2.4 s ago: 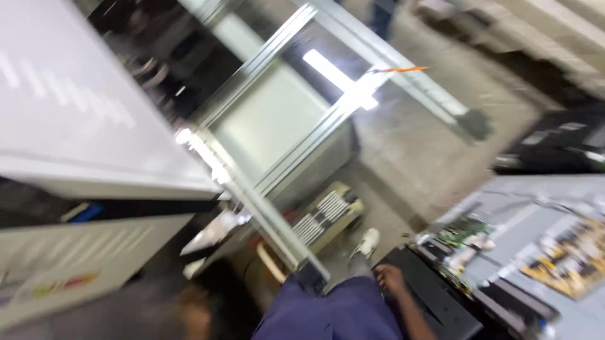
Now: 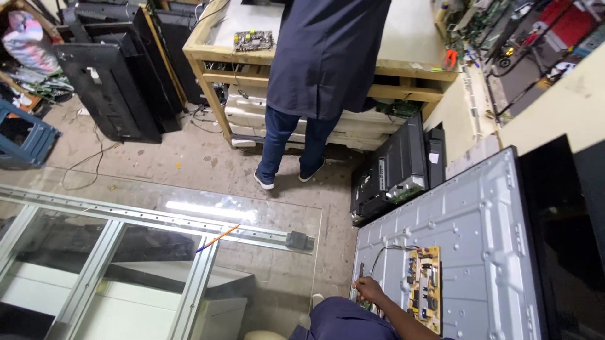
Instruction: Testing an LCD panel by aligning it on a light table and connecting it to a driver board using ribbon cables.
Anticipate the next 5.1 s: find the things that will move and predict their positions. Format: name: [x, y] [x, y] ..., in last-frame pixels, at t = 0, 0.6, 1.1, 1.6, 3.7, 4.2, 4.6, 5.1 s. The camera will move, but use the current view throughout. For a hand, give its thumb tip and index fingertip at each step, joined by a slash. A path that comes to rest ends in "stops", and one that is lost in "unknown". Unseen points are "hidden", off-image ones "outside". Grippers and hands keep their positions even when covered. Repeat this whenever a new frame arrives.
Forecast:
black-handled scissors: [345, 47] [345, 47] [345, 47] [345, 47] [345, 47] [345, 47] [350, 35] [376, 11]
red-handled screwdriver: [351, 42] [351, 42] [351, 42] [351, 42] [351, 42] [351, 42] [348, 26] outside
right hand: [355, 283]/[351, 288] [358, 273]/[356, 278] [346, 225]/[345, 228] [339, 213]/[342, 217] [357, 149]/[356, 156] [340, 45]/[349, 35] [351, 40]/[352, 33] [379, 20]/[384, 11]

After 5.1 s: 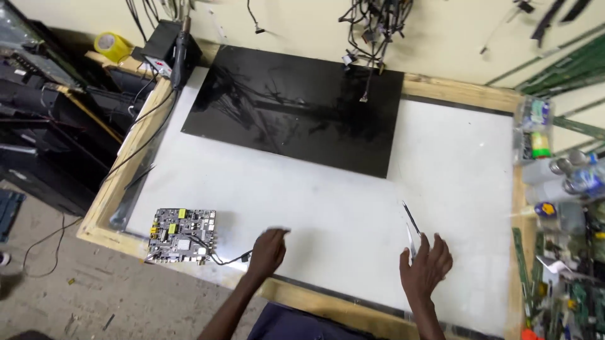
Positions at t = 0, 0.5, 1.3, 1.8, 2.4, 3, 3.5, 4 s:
black-handled scissors: [411, 246] [411, 246] [411, 246] [411, 246] [411, 246] [449, 248] [466, 267] hidden
red-handled screwdriver: [413, 221] [413, 221] [413, 221] [413, 221] [413, 221] [451, 228] [473, 250] hidden
left hand: [282, 244]/[289, 232] [286, 157]/[275, 139] [280, 155]/[274, 140] [278, 156]/[272, 139] [280, 165]/[274, 145] [281, 160]/[275, 142] [288, 291]/[298, 295] outside
right hand: [409, 249]/[424, 236] [349, 183]/[363, 164] [373, 60]/[386, 37] outside [375, 117]/[374, 93] [442, 262]/[448, 246] [414, 281]/[418, 280] [297, 317]/[297, 309]

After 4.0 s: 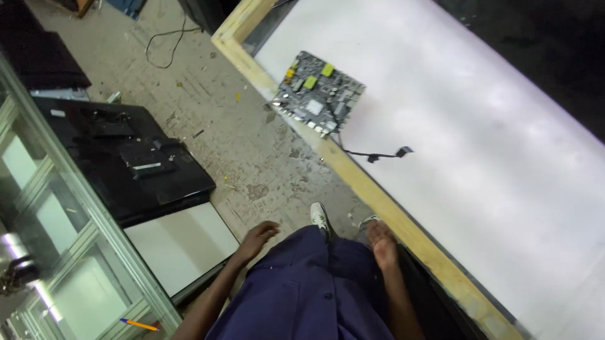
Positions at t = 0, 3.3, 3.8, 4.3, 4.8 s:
left hand: [275, 231]/[280, 230] [220, 276]/[224, 274] [193, 220]/[195, 214] [115, 199]/[116, 193] [19, 198]/[10, 202]

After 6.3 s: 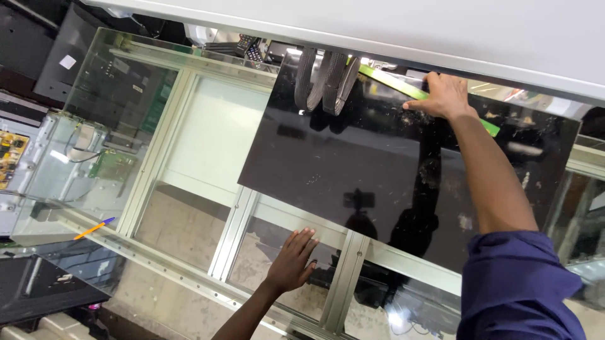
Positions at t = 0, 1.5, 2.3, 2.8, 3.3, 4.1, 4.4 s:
LCD panel with green circuit strip: [397, 161] [303, 297] outside outside outside outside outside
left hand: [316, 262]/[318, 240] outside [314, 339]/[313, 339] outside outside outside outside
right hand: [401, 105]/[425, 83] [326, 245]/[356, 237] outside unknown

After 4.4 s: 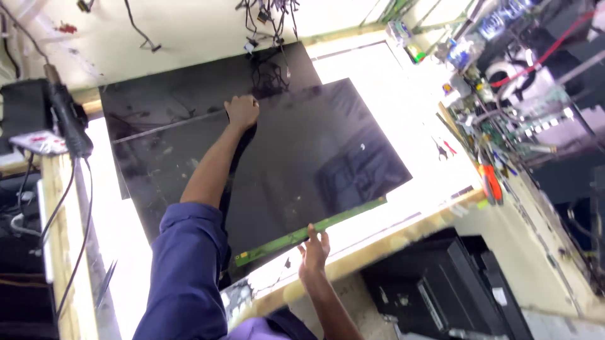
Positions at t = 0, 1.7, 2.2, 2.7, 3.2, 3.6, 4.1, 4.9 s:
LCD panel with green circuit strip: [274, 170] hidden [277, 153] [277, 153] [277, 153] [277, 153] [276, 157] [287, 164]
driver board: [236, 297] [236, 297] [236, 297] [236, 297] [209, 284] [170, 307] stops
black ribbon cable with blue connector: [279, 274] [279, 274] [279, 274] [283, 276] [221, 283] [221, 283] [221, 283] [241, 255]
right hand: [312, 230]/[317, 230] [304, 199]/[294, 203] [317, 202]/[312, 197] [294, 249]/[289, 240] [258, 270]/[242, 259] [224, 302]/[200, 286] [304, 204]/[294, 192] [311, 213]/[309, 211]

